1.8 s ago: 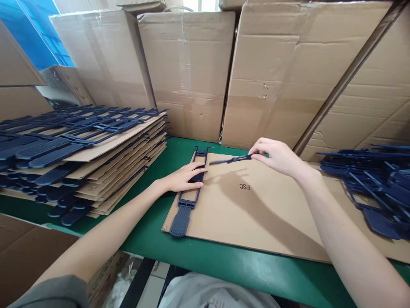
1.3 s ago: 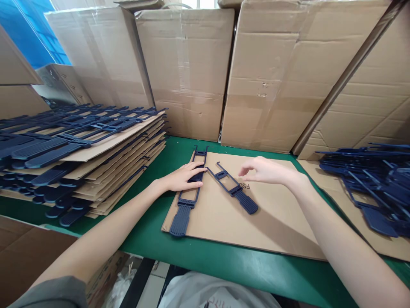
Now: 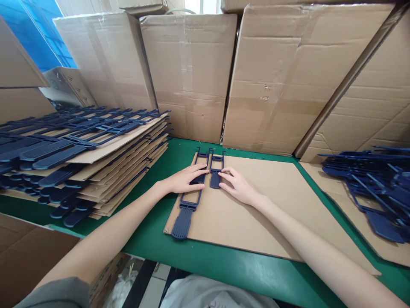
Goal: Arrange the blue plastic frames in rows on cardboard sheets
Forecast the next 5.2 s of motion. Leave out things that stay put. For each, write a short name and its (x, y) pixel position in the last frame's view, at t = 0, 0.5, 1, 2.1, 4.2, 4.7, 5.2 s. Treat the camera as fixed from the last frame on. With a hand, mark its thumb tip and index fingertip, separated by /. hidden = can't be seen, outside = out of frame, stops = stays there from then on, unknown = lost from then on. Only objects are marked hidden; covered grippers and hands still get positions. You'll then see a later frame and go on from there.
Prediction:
right hand: (221, 184)/(216, 175) (221, 184)/(217, 175) (221, 185)/(217, 176) (221, 184)/(216, 176) (365, 174)/(370, 178) (376, 157)/(394, 172) unknown

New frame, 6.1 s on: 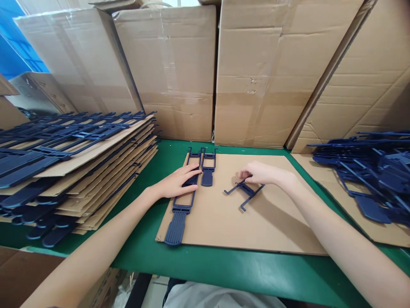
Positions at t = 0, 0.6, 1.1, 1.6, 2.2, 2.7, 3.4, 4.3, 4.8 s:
blue plastic frame with paddle: (247, 188) (237, 191) (221, 203) (212, 204) (203, 205) (206, 207) (206, 207) (208, 212) (210, 208)
right hand: (248, 180)/(242, 182) (236, 183)/(234, 182) (220, 193)/(218, 192) (216, 196)/(214, 193) (213, 187)/(208, 182) (210, 193)/(207, 188) (210, 192)/(207, 190) (207, 199)/(203, 193) (210, 195)/(203, 191)

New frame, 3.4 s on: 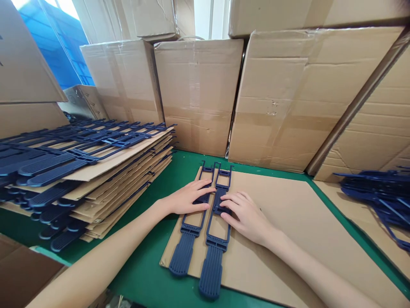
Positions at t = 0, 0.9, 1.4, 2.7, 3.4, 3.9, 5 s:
right hand: (224, 213)/(221, 209) (220, 220)/(216, 213) (223, 216)/(216, 210) (220, 215)/(217, 204) (223, 212)/(219, 206) (221, 213)/(218, 201) (216, 213)/(215, 199)

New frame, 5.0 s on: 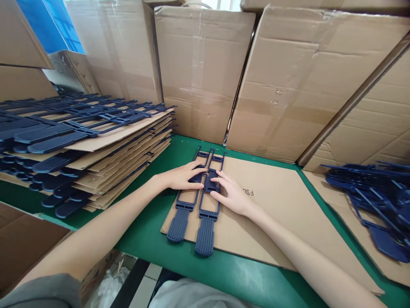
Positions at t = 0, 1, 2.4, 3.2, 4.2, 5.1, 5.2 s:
blue plastic frame with paddle: (209, 204) (207, 204) (202, 196) stops
blue plastic frame with paddle: hidden hidden hidden hidden hidden (255, 169) (246, 172)
blue plastic frame with paddle: hidden hidden hidden hidden hidden (265, 183) (253, 185)
left hand: (204, 188)/(207, 171) (214, 191)/(219, 173) (209, 186)/(213, 170) (206, 181)/(212, 167) (200, 183)/(211, 168) (207, 184)/(212, 170) (207, 185)/(212, 170)
right hand: (211, 192)/(211, 181) (216, 184)/(216, 179) (212, 182)/(215, 175) (368, 162)/(380, 159) (352, 168)/(350, 167) (267, 178)/(259, 180) (257, 185)/(250, 187)

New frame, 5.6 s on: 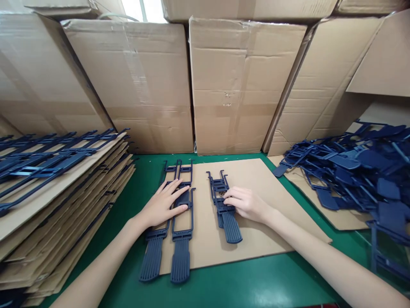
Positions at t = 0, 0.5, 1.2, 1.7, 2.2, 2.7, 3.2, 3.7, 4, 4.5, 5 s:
blue plastic frame with paddle: (217, 198) (217, 199) (219, 196) (219, 196) (211, 190) (203, 180) stops
blue plastic frame with paddle: (224, 204) (227, 203) (239, 194) (247, 191) (245, 194) (245, 194) (245, 194) (235, 196) (212, 214) (210, 218) (210, 218)
right hand: (235, 200)/(225, 207) (235, 201)/(225, 207) (249, 189)/(243, 196) (237, 202)/(234, 207) (217, 209)/(219, 207) (208, 194)/(205, 190) (226, 175)/(224, 171) (237, 184)/(236, 183) (215, 199)/(210, 197) (210, 203)/(207, 201) (208, 205)/(204, 199)

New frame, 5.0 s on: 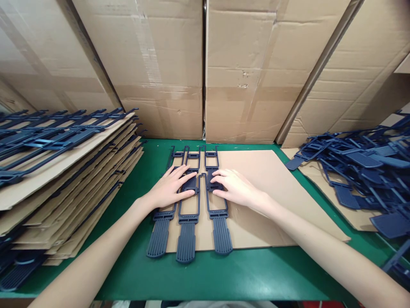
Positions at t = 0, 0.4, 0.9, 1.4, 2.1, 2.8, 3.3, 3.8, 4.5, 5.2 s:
blue plastic frame with paddle: (306, 154) (306, 154) (306, 154) (306, 154) (306, 154) (306, 154) (306, 154) (303, 150) (301, 144) (271, 147)
right hand: (214, 191)/(211, 185) (215, 192)/(211, 186) (217, 191)/(210, 186) (212, 192)/(209, 192) (213, 193)/(207, 187) (211, 195)/(207, 183) (279, 142)/(280, 140) unknown

